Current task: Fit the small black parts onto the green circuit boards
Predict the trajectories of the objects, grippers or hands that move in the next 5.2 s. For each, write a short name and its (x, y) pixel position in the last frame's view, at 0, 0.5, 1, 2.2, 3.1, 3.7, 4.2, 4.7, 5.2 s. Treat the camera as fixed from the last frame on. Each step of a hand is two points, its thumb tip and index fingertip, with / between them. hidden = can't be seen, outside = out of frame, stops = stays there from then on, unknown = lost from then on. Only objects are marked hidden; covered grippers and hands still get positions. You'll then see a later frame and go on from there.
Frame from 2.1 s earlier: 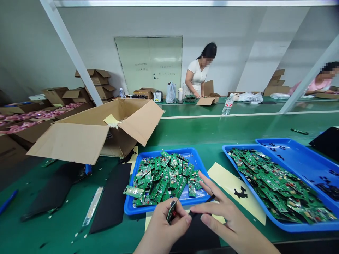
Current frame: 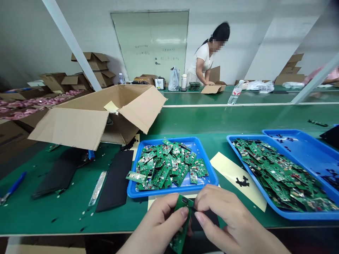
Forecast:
green circuit board: (182, 223) (185, 214) (186, 216) (188, 215) (193, 211) (194, 211) (192, 219) (192, 223) (186, 212)
black foam strip: (194, 210) hidden hidden hidden (191, 190) (209, 232) (199, 227) (196, 230) (193, 242)
left hand: (196, 208)/(193, 224) (192, 203)/(193, 218) (185, 201)/(190, 195) (187, 199)/(192, 200) (194, 201)/(193, 229) (183, 211)/(194, 194) (180, 210)/(191, 197) (188, 223)/(195, 212) (178, 215)/(189, 214)
right hand: (201, 212)/(203, 228) (200, 205)/(203, 226) (199, 203)/(203, 226) (200, 205)/(205, 226) (202, 191)/(193, 176) (214, 199)/(207, 221) (203, 244)/outside (197, 244)/outside outside

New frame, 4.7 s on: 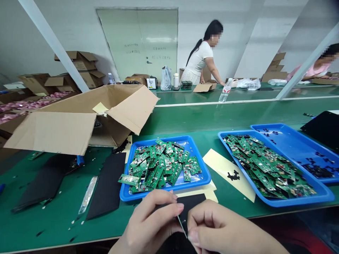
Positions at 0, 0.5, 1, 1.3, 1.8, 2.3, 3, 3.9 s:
green circuit board: (181, 223) (176, 212) (178, 220) (179, 224) (177, 204) (177, 198) (174, 215) (182, 200)
black foam strip: (186, 229) (183, 241) hidden hidden hidden (197, 208) hidden (197, 187)
left hand: (177, 223)/(184, 212) (167, 216)/(179, 213) (174, 228)/(185, 221) (180, 224)/(188, 217) (187, 221)/(185, 189) (178, 202)/(188, 189) (175, 196)/(185, 219) (187, 209)/(191, 182)
right hand: (187, 243)/(195, 253) outside (191, 236)/(199, 242) (192, 221)/(199, 233) (186, 208)/(193, 225) (187, 199)/(184, 208) (193, 191)/(186, 197) (243, 169)/(220, 161)

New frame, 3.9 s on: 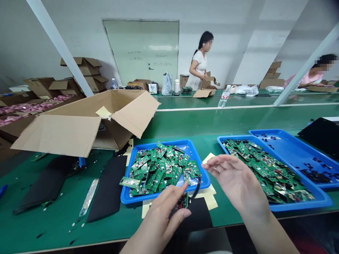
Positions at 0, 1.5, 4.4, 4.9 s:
green circuit board: (183, 201) (187, 215) hidden hidden
black foam strip: (197, 188) hidden (210, 193) hidden
left hand: (188, 210)/(191, 183) (198, 232)/(196, 204) unknown
right hand: (239, 171)/(218, 163) (188, 223)/(199, 229) (200, 204)/(207, 194) (243, 157)/(244, 157)

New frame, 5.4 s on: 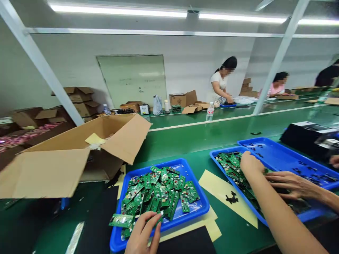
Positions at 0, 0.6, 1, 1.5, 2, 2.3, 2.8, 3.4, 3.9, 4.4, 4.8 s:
black foam strip: hidden (201, 205) (189, 202) (182, 219) (179, 235) (180, 233) (184, 231) (189, 228) hidden hidden hidden
green circuit board: hidden (141, 203) (173, 212) (173, 232) (162, 240) (166, 239) (172, 253) (172, 247) (173, 243) (179, 250) (180, 253)
left hand: (157, 227)/(161, 217) (146, 200)/(151, 200) (165, 243)/(175, 231) (181, 233)/(186, 229) (175, 239)/(173, 237) (182, 238)/(175, 248) (190, 253)/outside (184, 241)/(185, 232) (184, 236)/(185, 227) (182, 233)/(190, 241) (182, 235)/(189, 244)
right hand: (236, 155)/(240, 152) (196, 198)/(198, 202) (181, 206)/(185, 202) (178, 227)/(179, 222) (186, 236)/(178, 237) (185, 239)/(175, 238) (186, 229)/(176, 218) (193, 222)/(191, 230) (189, 234)/(184, 247) (188, 235)/(183, 242) (190, 235)/(186, 248)

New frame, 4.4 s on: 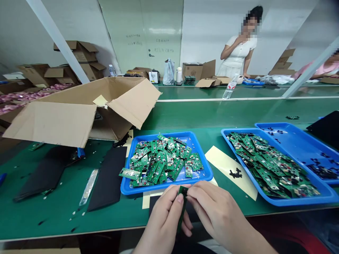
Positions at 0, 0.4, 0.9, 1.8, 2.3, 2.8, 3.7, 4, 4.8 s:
black foam strip: hidden hidden (194, 193) (194, 196) (194, 198) (195, 204) (197, 217) (198, 222) hidden
green circuit board: (182, 205) (182, 206) (183, 205) (182, 206) (189, 210) (188, 207) (192, 212) (194, 219) (190, 223)
left hand: (187, 192)/(193, 199) (187, 194)/(191, 201) (185, 191)/(188, 210) (183, 191)/(185, 212) (191, 198)/(188, 223) (195, 228)/(194, 196) (189, 216)/(188, 197) (196, 227)/(192, 202) (198, 250)/(196, 209)
right hand: (193, 195)/(186, 199) (195, 195)/(189, 204) (192, 192)/(194, 201) (196, 191)/(186, 196) (201, 187)/(183, 180) (213, 182)/(205, 209) (201, 232)/(204, 253) (203, 240)/outside (194, 219)/(202, 237)

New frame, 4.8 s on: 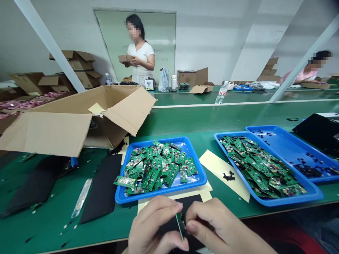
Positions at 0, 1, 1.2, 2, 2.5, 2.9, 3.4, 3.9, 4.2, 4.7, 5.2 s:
green circuit board: (180, 226) (172, 216) (172, 213) (174, 210) (177, 201) (175, 195) (174, 194) (173, 199) (181, 212) (185, 215) (182, 205)
left hand: (186, 251)/(185, 212) (168, 202)/(183, 196) (167, 202)/(180, 192) (169, 206)/(180, 192) (174, 200)/(182, 219) (180, 201)/(186, 188) (175, 199)/(179, 182) (167, 202)/(179, 199) (174, 211)/(179, 199) (186, 222)/(185, 202) (192, 218)/(187, 199)
right hand: (183, 222)/(193, 240) (187, 198)/(181, 204) (186, 200)/(184, 214) (183, 195)/(181, 207) (188, 193)/(180, 194) (198, 196)/(175, 188) (195, 200)/(191, 175) (185, 217)/(191, 220) (185, 223)/(192, 223) (189, 227)/(194, 223) (192, 214)/(190, 220)

